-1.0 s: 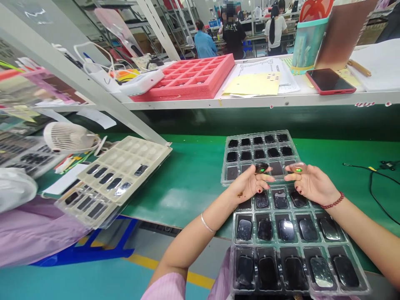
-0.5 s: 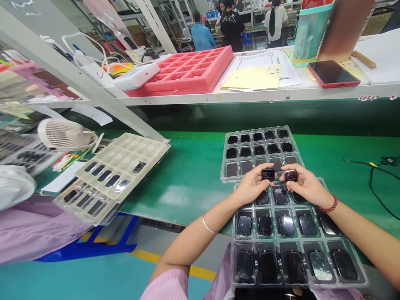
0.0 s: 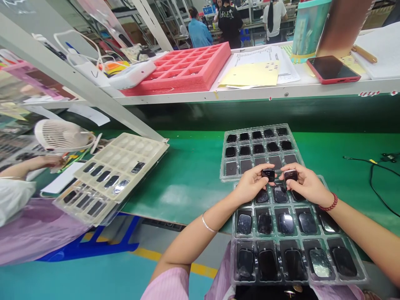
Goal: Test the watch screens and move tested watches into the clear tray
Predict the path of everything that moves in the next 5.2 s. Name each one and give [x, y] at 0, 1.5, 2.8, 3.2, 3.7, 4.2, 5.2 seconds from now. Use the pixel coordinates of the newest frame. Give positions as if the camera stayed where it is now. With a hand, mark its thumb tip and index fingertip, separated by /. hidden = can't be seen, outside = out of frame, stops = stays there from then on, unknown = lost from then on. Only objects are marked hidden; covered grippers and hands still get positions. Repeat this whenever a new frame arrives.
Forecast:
black smartwatch body: [268, 175] [268, 176] [268, 175] [268, 175] [266, 174] [267, 179] [268, 188]
left hand: [270, 179]/[274, 167] [269, 181]/[274, 168] [267, 184]/[275, 168] [267, 184]/[275, 168] [270, 185]/[273, 165] [269, 198]/[278, 175] [276, 201]/[271, 174]

